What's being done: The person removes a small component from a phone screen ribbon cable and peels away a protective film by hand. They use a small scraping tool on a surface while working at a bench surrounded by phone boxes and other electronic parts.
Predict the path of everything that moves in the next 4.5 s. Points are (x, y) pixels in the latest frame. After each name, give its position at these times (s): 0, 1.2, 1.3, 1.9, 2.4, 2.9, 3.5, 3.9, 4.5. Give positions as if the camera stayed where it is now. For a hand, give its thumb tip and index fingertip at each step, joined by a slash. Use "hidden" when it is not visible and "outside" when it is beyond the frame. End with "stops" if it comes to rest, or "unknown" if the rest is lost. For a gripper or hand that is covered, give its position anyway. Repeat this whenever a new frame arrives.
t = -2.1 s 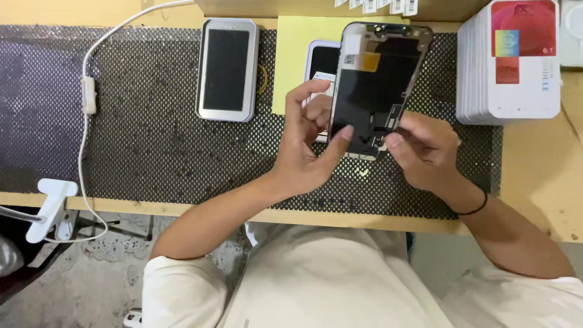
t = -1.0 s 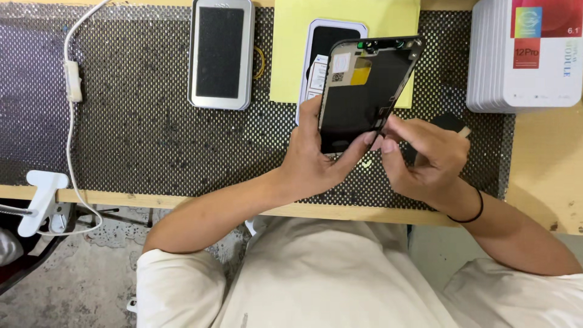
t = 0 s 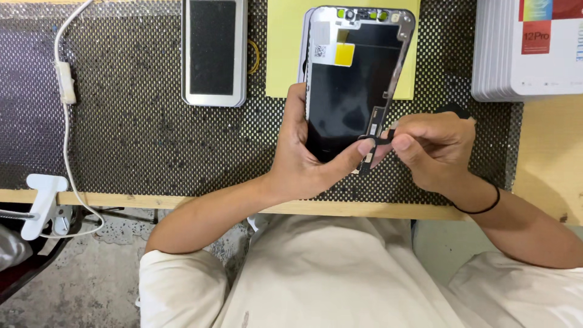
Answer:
black phone screen assembly: (355, 84) (367, 92) (363, 92) (363, 110) (351, 91) (347, 87) (350, 86) (355, 89) (354, 89)
left hand: (365, 143)/(333, 96) (364, 151)/(344, 96) (363, 149)/(340, 99) (363, 154)/(338, 131) (364, 145)/(332, 104) (360, 142)/(329, 98) (362, 143)/(331, 96) (366, 142)/(329, 98) (359, 155)/(319, 102)
right hand: (398, 138)/(380, 150) (379, 143)/(395, 140) (383, 141)/(407, 123) (387, 128)/(398, 132) (382, 131)/(384, 133) (382, 129)/(378, 131) (380, 131)/(385, 134) (388, 139)/(398, 140) (394, 152)/(411, 158)

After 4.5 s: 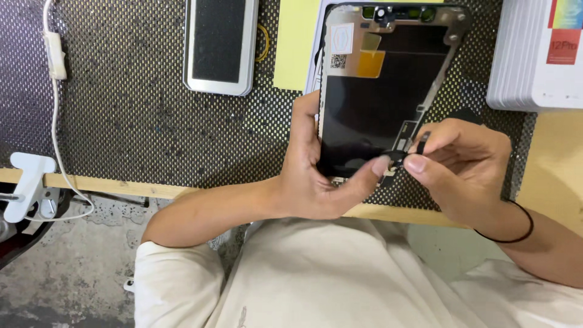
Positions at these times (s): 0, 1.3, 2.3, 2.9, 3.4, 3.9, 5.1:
black phone screen assembly: (381, 89) (369, 83) (337, 78) (319, 76) (320, 76) (320, 74) (324, 78)
left hand: (378, 161)/(340, 100) (385, 183)/(318, 88) (370, 156)/(280, 69) (365, 139)/(264, 65) (363, 134)/(270, 59) (364, 136)/(273, 54) (367, 145)/(265, 70)
right hand: (410, 157)/(427, 165) (419, 151)/(428, 156) (391, 159)/(395, 148) (389, 166)/(387, 163) (386, 167)/(385, 175) (398, 152)/(387, 162) (398, 172)/(393, 166)

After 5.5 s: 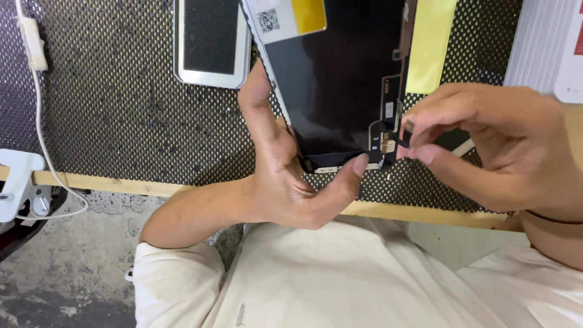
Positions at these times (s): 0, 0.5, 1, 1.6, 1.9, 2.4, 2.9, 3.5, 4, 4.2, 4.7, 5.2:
black phone screen assembly: (335, 75) (339, 71) (335, 59) (349, 59) (370, 65) (391, 82) (380, 81) (388, 84) (376, 79) (366, 77) (368, 75) (364, 68)
left hand: (363, 156)/(268, 62) (371, 154)/(281, 69) (371, 138)/(303, 60) (376, 133)/(321, 70) (380, 148)/(338, 60) (387, 181)/(354, 83) (370, 155)/(337, 84) (381, 170)/(351, 85) (369, 164)/(334, 72) (374, 160)/(327, 65) (367, 169)/(338, 74) (384, 151)/(333, 59)
right hand: (417, 151)/(410, 132) (394, 161)/(405, 131) (383, 157)/(388, 127) (386, 155)/(395, 122) (418, 139)/(408, 116) (400, 151)/(423, 146) (422, 149)/(411, 140) (397, 157)/(415, 139) (408, 167)/(403, 134) (401, 171)/(397, 126) (396, 153)/(405, 130) (403, 153)/(392, 118)

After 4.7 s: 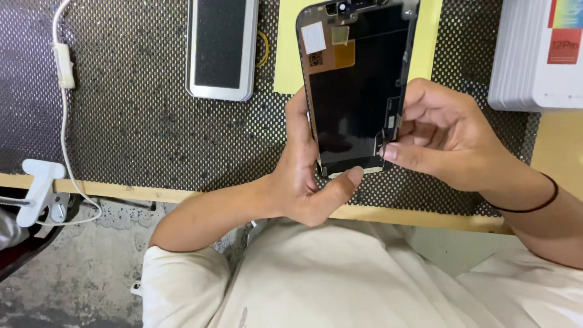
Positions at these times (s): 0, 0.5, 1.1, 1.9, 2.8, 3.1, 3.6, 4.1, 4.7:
black phone screen assembly: (355, 84) (350, 77) (363, 79) (370, 84) (376, 85) (375, 86) (377, 88) (375, 89) (404, 140)
left hand: (357, 166)/(328, 82) (371, 149)/(323, 70) (376, 144)/(331, 71) (375, 153)/(340, 77) (369, 149)/(342, 66) (366, 148)/(339, 64) (370, 151)/(347, 66) (372, 147)/(350, 71) (346, 151)/(385, 107)
right hand: (384, 153)/(391, 132) (390, 152)/(380, 121) (393, 132)/(395, 132) (379, 155)/(380, 133) (386, 148)/(380, 130) (383, 147)/(376, 124) (386, 151)/(377, 130) (381, 148)/(371, 124) (441, 105)/(449, 70)

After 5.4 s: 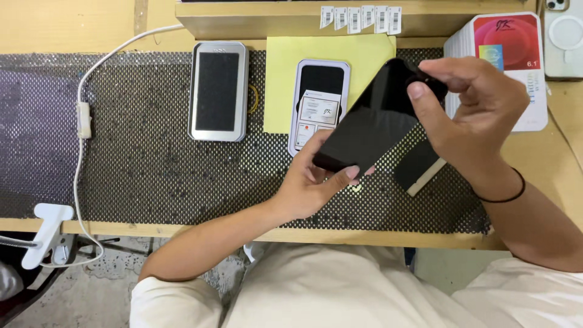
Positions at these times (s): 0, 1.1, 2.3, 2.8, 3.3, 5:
black phone screen assembly: (377, 120) (309, 83) (321, 85) (326, 91) (314, 86) (312, 67)
left hand: (354, 172)/(348, 140) (325, 154)/(279, 100) (327, 162)/(287, 113) (330, 165)/(288, 116) (328, 164)/(286, 107) (319, 140)/(275, 85)
right hand: (418, 80)/(427, 66) (470, 85)/(468, 81) (425, 78)/(420, 81) (421, 82)/(417, 86) (433, 79)/(431, 84) (286, 179)/(281, 170)

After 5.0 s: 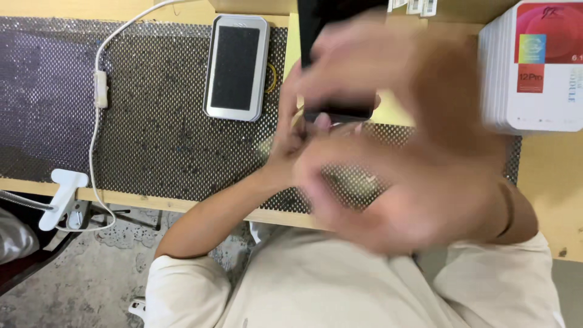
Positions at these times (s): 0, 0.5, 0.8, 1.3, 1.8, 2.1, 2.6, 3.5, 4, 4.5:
black phone screen assembly: (337, 46) (360, 50) (363, 58) (415, 117) (394, 151) (376, 153) (373, 157) stops
white packaging tray with printed card: hidden (313, 70) (313, 70) (313, 70) (336, 91) (314, 86) (309, 95) stops
black scraper with pale edge: (430, 167) (430, 167) (430, 167) (430, 167) (430, 167) (430, 167) (430, 167) (397, 174) (402, 172) (373, 178)
left hand: (337, 124)/(295, 64) (335, 124)/(327, 73) (340, 130)/(332, 80) (365, 180)/(381, 125) (331, 143)/(333, 131) (308, 136)/(314, 124) (351, 140)/(378, 114) (386, 114)/(382, 108) (395, 106)/(399, 86) (396, 105)/(398, 89)

